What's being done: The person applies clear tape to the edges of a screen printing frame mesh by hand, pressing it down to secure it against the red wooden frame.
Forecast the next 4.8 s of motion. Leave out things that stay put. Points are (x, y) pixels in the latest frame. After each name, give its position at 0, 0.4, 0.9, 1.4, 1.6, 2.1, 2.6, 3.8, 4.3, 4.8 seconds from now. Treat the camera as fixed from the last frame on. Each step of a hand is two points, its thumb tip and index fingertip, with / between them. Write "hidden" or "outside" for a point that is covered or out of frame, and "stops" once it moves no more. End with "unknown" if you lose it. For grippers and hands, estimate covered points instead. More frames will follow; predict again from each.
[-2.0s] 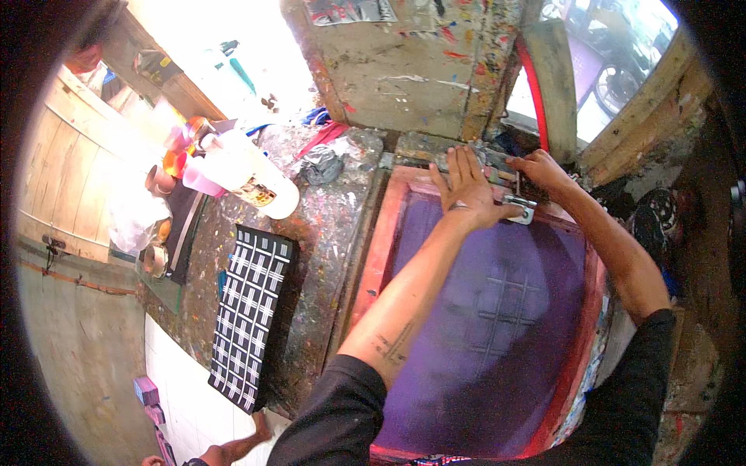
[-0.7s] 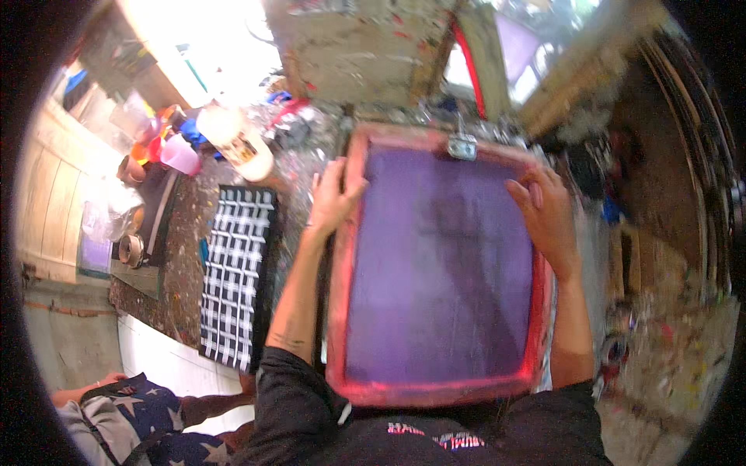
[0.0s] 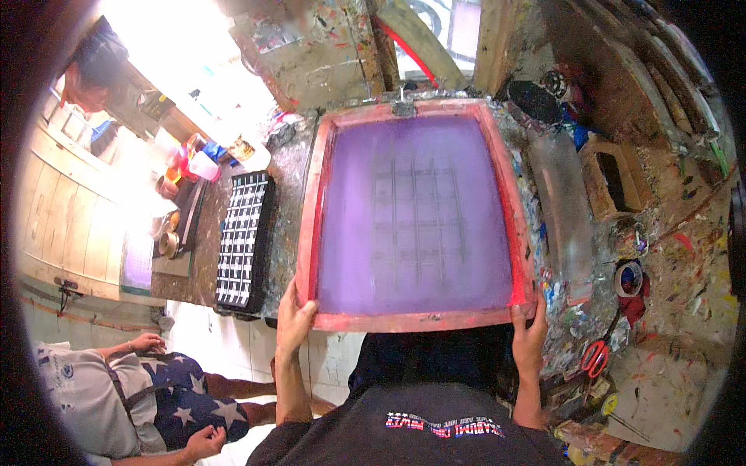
left hand: (317, 304)/(305, 273) (319, 304)/(306, 275) (324, 308)/(306, 282) (323, 308)/(307, 280) (320, 308)/(305, 281) (318, 302)/(303, 278) (317, 296)/(295, 276) (202, 427)/(214, 428) (213, 355)/(218, 334) (362, 324)/(354, 271)
right hand: (518, 304)/(537, 287) (507, 297)/(529, 273) (435, 180)/(454, 155) (455, 184)/(468, 163) (528, 259)/(540, 246) (526, 299)/(536, 289) (515, 300)/(526, 289) (619, 327)/(641, 326) (639, 384)/(631, 308) (672, 294)/(646, 238)

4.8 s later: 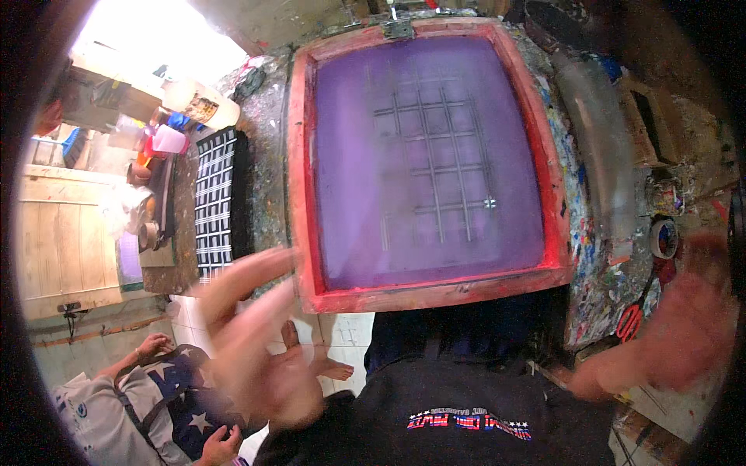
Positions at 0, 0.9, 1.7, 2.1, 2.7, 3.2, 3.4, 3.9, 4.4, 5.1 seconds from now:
left hand: (373, 332)/(353, 265) (426, 313)/(413, 287) (444, 343)/(448, 321) (459, 348)/(464, 323) (452, 331)/(447, 309) (452, 330)/(448, 307) (452, 329)/(448, 306) (445, 341)/(446, 313) (455, 263)/(441, 216) (456, 127)/(441, 91)

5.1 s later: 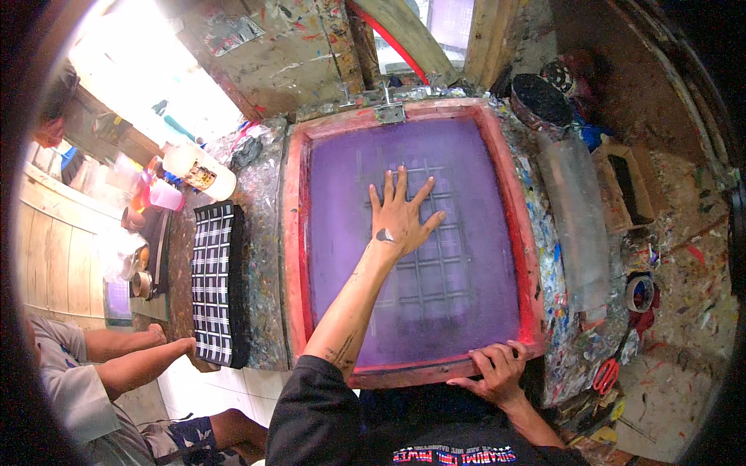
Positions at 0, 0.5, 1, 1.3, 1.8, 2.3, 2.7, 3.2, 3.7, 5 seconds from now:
left hand: (440, 214)/(428, 178) (427, 307)/(431, 265) (425, 314)/(422, 261) (424, 311)/(414, 256) (447, 412)/(450, 386) (435, 386)/(428, 366) (434, 383)/(427, 365) (445, 400)/(443, 381) (428, 344)/(414, 308) (446, 303)/(442, 259)

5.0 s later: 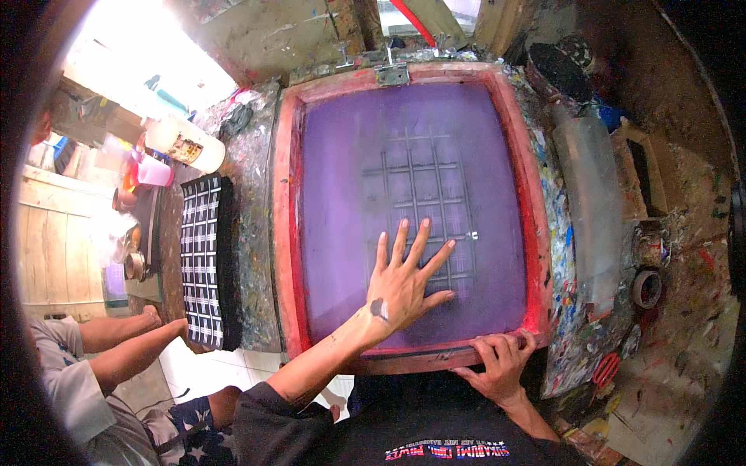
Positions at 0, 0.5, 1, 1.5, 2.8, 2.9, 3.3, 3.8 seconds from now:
red wooden screen printing frame with purple mesh: (411, 212) (393, 224) stops
left hand: (454, 289)/(452, 241) (457, 183)/(452, 141) (458, 188)/(451, 145) (455, 184)/(447, 143) (402, 235)/(397, 186) (416, 272)/(411, 219) (422, 360)/(432, 317) (434, 461)/(422, 421)
right hand: (449, 369)/(474, 343) (449, 372)/(475, 352) (449, 376)/(472, 349) (447, 365)/(471, 341) (572, 435)/(574, 437) (576, 436)/(579, 437) outside outside

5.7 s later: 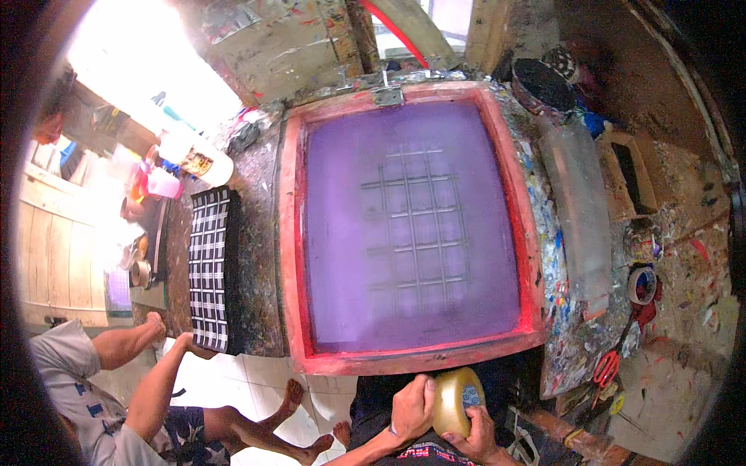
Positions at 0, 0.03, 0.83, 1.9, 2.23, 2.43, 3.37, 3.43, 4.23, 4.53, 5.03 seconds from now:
yellowish roll of clear tape: (458, 402) (457, 402) (449, 406) (637, 452) (620, 449) (585, 376) (574, 377) stops
strip of clear tape: hidden hidden hidden (158, 335) (149, 320) (146, 265) (467, 203) (467, 205) (464, 190) (465, 185) (462, 179)
left hand: (432, 385)/(430, 386) (432, 386)/(430, 386) (409, 406)/(406, 402) (138, 268)/(140, 255) (140, 250)/(142, 238) (150, 231)/(152, 216) (422, 104)/(418, 97) (428, 106)/(424, 99) (435, 110)/(429, 103) (436, 109)/(431, 103) (437, 114)/(432, 109)
right hand: (438, 435)/(461, 411) (438, 434)/(460, 411) (432, 437)/(434, 413) outside/(598, 459) (574, 429)/(602, 406) (553, 392)/(574, 375) (513, 348)/(519, 352) (505, 348)/(516, 347) (469, 334)/(471, 329) (472, 330)/(472, 324) (470, 326)/(471, 321)

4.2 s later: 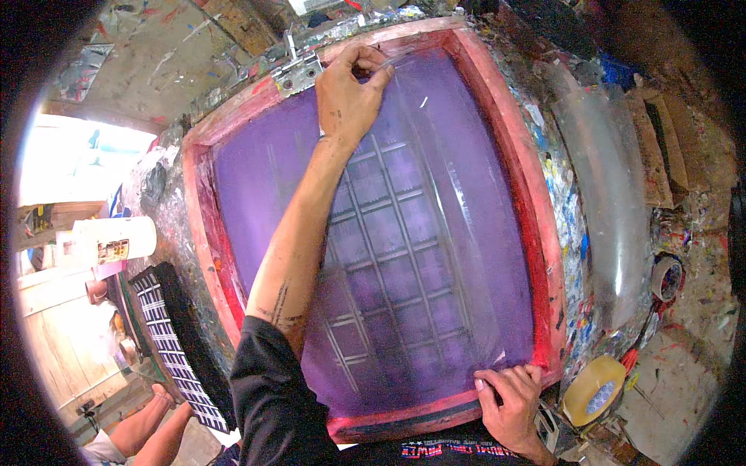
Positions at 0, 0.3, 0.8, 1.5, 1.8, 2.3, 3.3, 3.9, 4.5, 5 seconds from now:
strip of clear tape: (458, 204) (458, 198) (453, 185) (453, 185) (452, 185) (448, 185) (453, 207) (453, 211) stops

